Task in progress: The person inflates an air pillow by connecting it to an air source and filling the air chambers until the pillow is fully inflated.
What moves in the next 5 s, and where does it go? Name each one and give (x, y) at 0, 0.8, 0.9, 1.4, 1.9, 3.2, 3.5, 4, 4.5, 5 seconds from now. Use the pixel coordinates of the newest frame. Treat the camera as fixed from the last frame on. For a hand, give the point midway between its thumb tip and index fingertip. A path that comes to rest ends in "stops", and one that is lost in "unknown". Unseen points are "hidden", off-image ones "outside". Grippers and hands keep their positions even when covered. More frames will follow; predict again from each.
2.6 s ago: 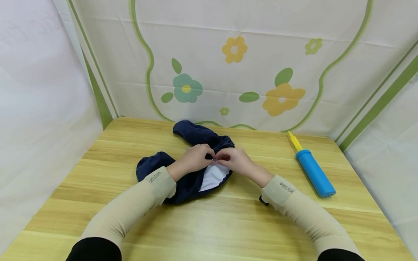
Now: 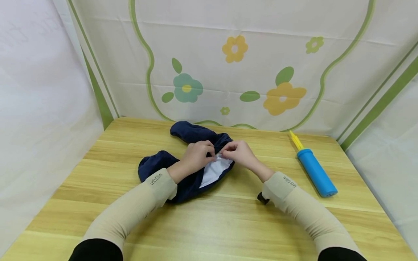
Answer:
blue hand pump with yellow nozzle: (313, 167) (313, 167) (313, 167) (313, 167) (313, 167) (313, 167) (309, 172) (311, 173) (307, 164) (291, 156)
right hand: (221, 155) (224, 154) (225, 153) (238, 145) (262, 137) (313, 154) (314, 158) (314, 161) (310, 156) (291, 149)

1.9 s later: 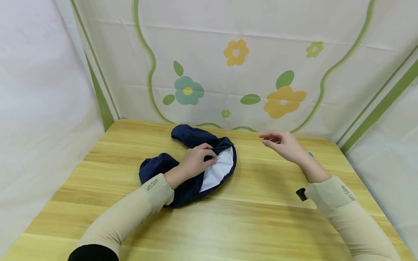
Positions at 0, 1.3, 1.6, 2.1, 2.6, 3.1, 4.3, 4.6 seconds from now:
blue hand pump with yellow nozzle: (311, 154) (311, 154) (314, 173) (315, 175) (312, 165) (299, 157) (270, 167) (271, 167)
right hand: (263, 140) (314, 156) (314, 161) (314, 164) (311, 158) (292, 152) (267, 171) (267, 171)

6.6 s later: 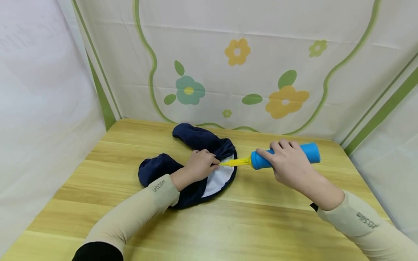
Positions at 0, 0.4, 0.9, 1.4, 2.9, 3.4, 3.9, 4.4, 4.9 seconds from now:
blue hand pump with yellow nozzle: (266, 159) (265, 160) (264, 162) (265, 167) (264, 171) stops
right hand: (266, 156) (265, 157) (263, 160) (265, 169) (261, 172) stops

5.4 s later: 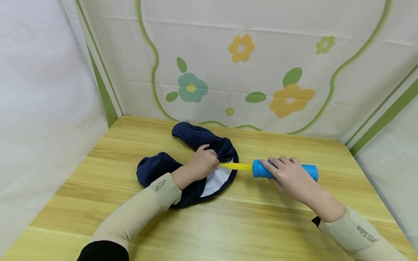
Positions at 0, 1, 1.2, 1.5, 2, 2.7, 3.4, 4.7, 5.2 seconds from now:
navy U-shaped inflatable neck pillow: (194, 186) (189, 180) (187, 179) (187, 179) (187, 179) (183, 166) stops
blue hand pump with yellow nozzle: (266, 170) (258, 166) (254, 164) (254, 164) (254, 163) (251, 161) (250, 160) (254, 163) (245, 164)
left hand: (218, 169) (211, 163) (209, 162) (207, 163) (208, 163) (234, 161) (232, 162) (227, 163) (229, 161)
right hand: (265, 172) (256, 167) (252, 166) (252, 165) (251, 164) (248, 163) (247, 161) (251, 164) (241, 165)

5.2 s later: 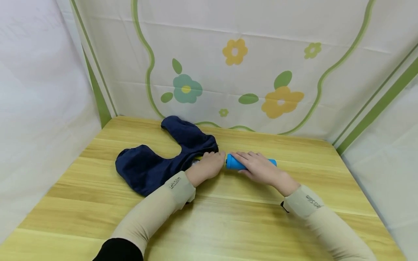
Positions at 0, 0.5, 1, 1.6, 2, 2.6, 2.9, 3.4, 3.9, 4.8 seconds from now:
blue hand pump with yellow nozzle: (238, 163) (257, 166) (241, 163) (249, 164) (261, 164) (236, 162) (240, 165) (260, 167) (242, 162) (264, 163)
right hand: (235, 164) (254, 166) (237, 164) (246, 165) (259, 165) (234, 163) (237, 166) (258, 168) (239, 164) (263, 164)

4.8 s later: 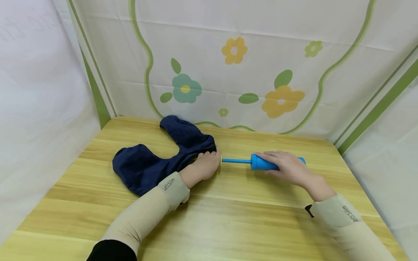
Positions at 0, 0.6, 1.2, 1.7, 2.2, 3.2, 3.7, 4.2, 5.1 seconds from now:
blue hand pump with yellow nozzle: (263, 163) (254, 163) (238, 164) (263, 164) (273, 163) (235, 162) (240, 162) (263, 162) (266, 165)
right hand: (262, 164) (252, 165) (236, 166) (262, 165) (273, 165) (233, 164) (238, 164) (262, 164) (266, 166)

